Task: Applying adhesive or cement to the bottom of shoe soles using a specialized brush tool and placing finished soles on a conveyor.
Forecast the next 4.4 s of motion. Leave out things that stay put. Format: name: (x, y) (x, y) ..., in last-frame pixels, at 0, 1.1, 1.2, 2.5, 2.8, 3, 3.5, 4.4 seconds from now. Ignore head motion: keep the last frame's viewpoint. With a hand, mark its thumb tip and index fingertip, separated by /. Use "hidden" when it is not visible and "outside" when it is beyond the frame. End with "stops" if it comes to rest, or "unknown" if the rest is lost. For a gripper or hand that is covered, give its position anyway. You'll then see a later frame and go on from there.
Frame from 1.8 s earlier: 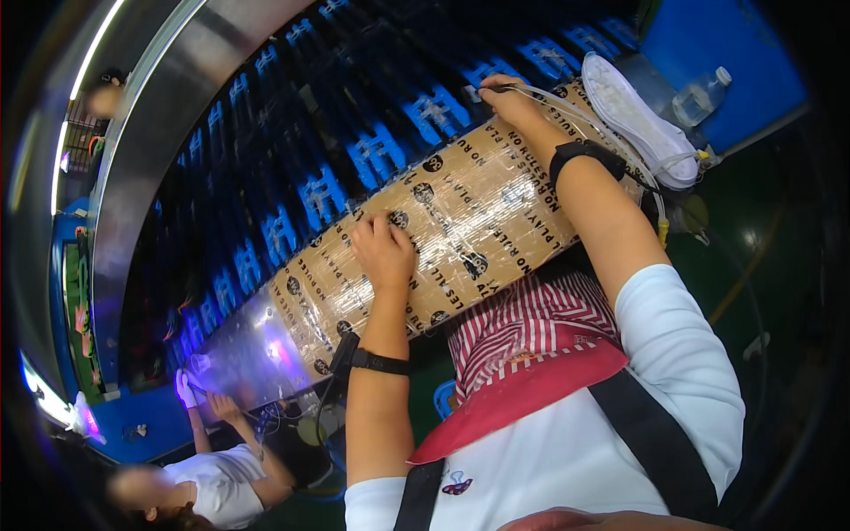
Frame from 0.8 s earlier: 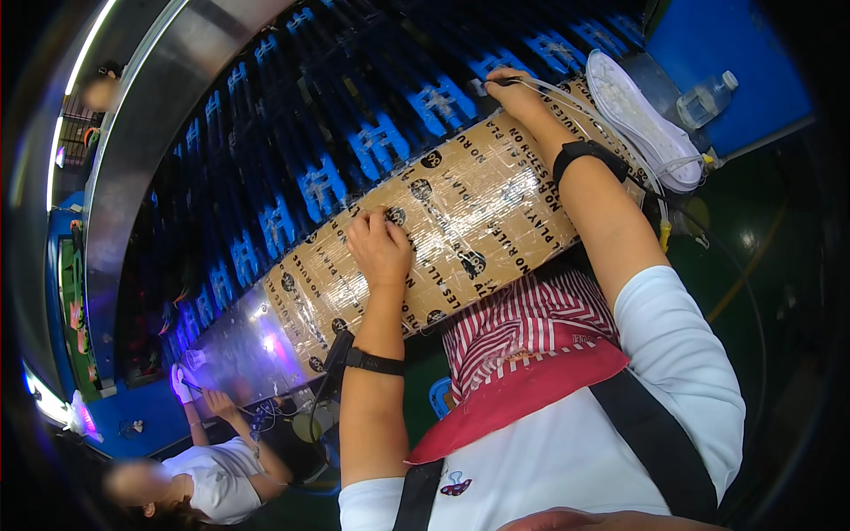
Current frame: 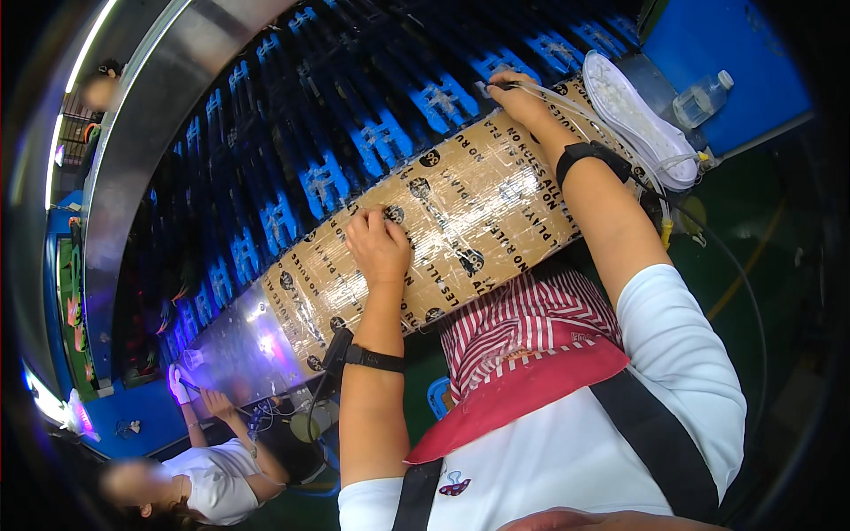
black-handled glue brush with hose: (502, 85) (510, 85) (510, 85) (518, 82) (519, 82) (520, 81) (523, 79) (551, 70)
right hand: (488, 90)/(491, 83) (494, 87)/(499, 81) (494, 87)/(499, 80) (505, 82)/(509, 74) (506, 82)/(510, 73) (507, 80)/(512, 71) (512, 80)/(515, 70) (538, 70)/(534, 66)

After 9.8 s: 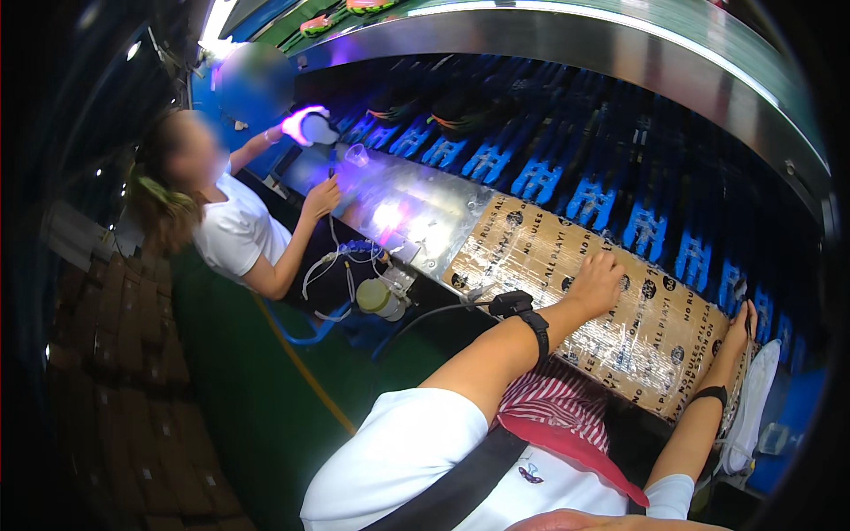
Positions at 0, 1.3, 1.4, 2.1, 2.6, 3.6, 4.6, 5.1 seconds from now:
black-handled glue brush with hose: (746, 313) (742, 308) (742, 309) (744, 308) (744, 313) (738, 322) (726, 383) (688, 403)
black sole with orange-green trim: (379, 3) (379, 3) (379, 3) (379, 3) (379, 3) outside (581, 284) (602, 289)
left hand: (614, 283)/(618, 273) (608, 279)/(614, 268) (607, 278)/(613, 268) (609, 278)/(614, 268) (486, 100)/(475, 78) (383, 13)/(360, 11) (525, 319)/(526, 295) (568, 299)/(601, 311)
right hand: (744, 302)/(746, 297) (738, 302)/(741, 300) (738, 301)/(741, 299) (740, 298)/(743, 295) (741, 305)/(743, 301) (735, 312)/(738, 308) (729, 390)/(732, 379) (691, 409)/(692, 398)

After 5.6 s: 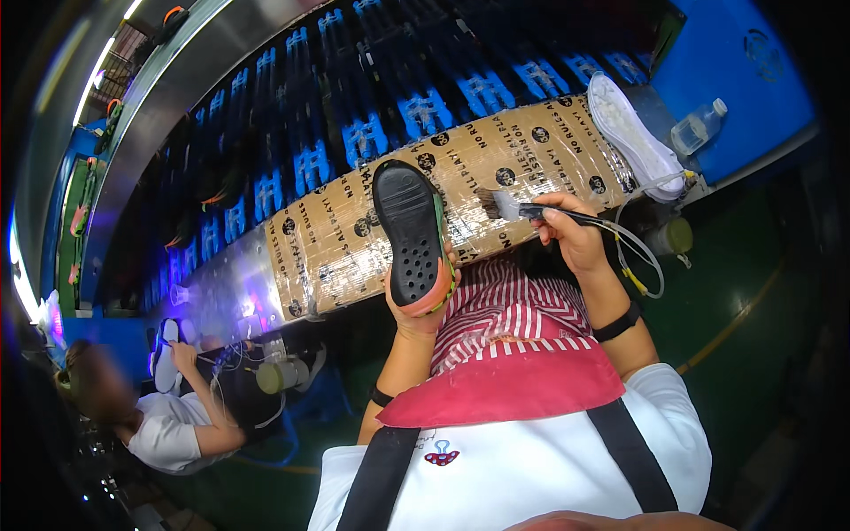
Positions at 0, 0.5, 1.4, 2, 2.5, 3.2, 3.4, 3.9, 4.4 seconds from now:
black-handled glue brush with hose: (535, 211) (509, 207) (494, 223) (465, 260) (465, 278) (456, 304) (468, 277) (468, 267) (458, 291)
black sole with orange-green trim: (413, 238) (432, 251) (460, 247) (449, 246) (444, 244) (427, 228) (419, 234) (439, 234) (421, 221)
left hand: (395, 260)/(433, 240) (411, 269)/(457, 251) (440, 265)/(473, 249) (433, 270)/(468, 255) (429, 275)/(467, 258) (417, 268)/(459, 251) (410, 262)/(454, 240) (421, 264)/(461, 242) (414, 254)/(455, 238)
right hand: (548, 211)/(537, 201) (517, 206)/(505, 198) (486, 230)/(486, 209) (466, 272)/(462, 249) (460, 285)/(456, 263) (456, 305)/(449, 283) (464, 291)/(461, 266) (464, 276)/(462, 248) (462, 296)/(459, 273)

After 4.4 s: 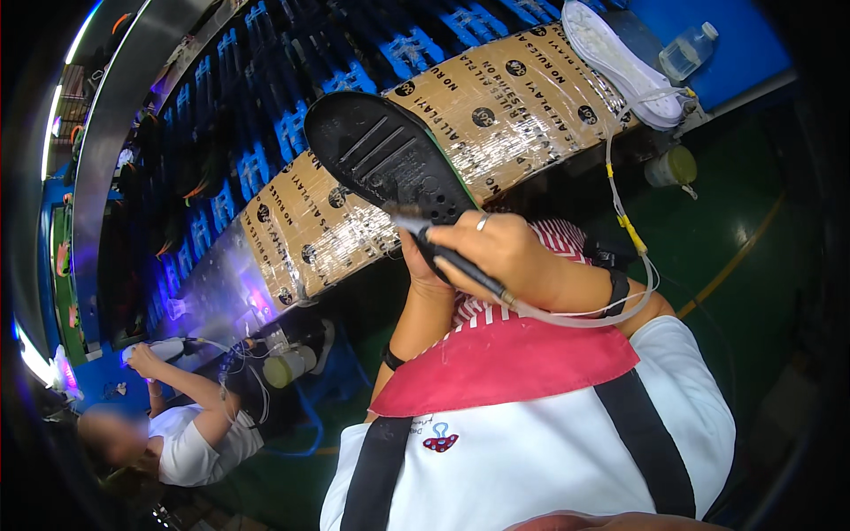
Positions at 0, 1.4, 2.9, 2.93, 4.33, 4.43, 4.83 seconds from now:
black-handled glue brush with hose: (445, 252) (471, 270) (481, 281) (484, 283) (482, 281) (485, 277) (481, 272)
black sole with orange-green trim: (396, 179) (348, 174) (463, 166) (463, 169) (488, 200) stops
left hand: (395, 217)/(438, 191) (336, 217)/(380, 173) (399, 197)/(433, 187) (403, 198)/(435, 189) (446, 202)/(467, 199) stops
right hand: (451, 258)/(442, 232) (466, 282)/(450, 263) (483, 291)/(462, 278) (487, 294)/(466, 282) (489, 293)/(469, 283) (491, 289)/(471, 278) (483, 283)/(463, 272)

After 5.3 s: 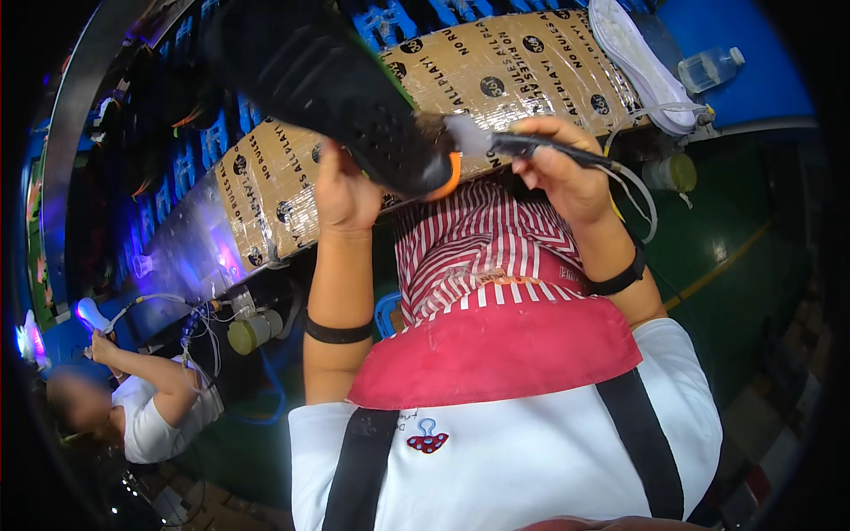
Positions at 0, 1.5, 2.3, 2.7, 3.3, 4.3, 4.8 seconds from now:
black-handled glue brush with hose: (518, 143) (470, 125) (446, 140) (469, 127) (449, 146) (450, 151) (428, 214)
black sole with orange-green trim: (339, 93) (450, 179) (441, 178) (440, 172) (438, 162) (436, 158) (405, 130)
left hand: (312, 138)/(348, 106) (384, 200)/(467, 175) (368, 214)/(433, 174) (384, 203)/(444, 166) (379, 201)/(428, 159) (380, 197)/(428, 155) (364, 187)/(435, 132)
right hand: (539, 157)/(513, 131) (453, 121)/(464, 100) (437, 143)/(443, 120) (455, 133)/(463, 110) (439, 157)/(443, 134) (443, 158)/(439, 130) (424, 219)/(417, 189)

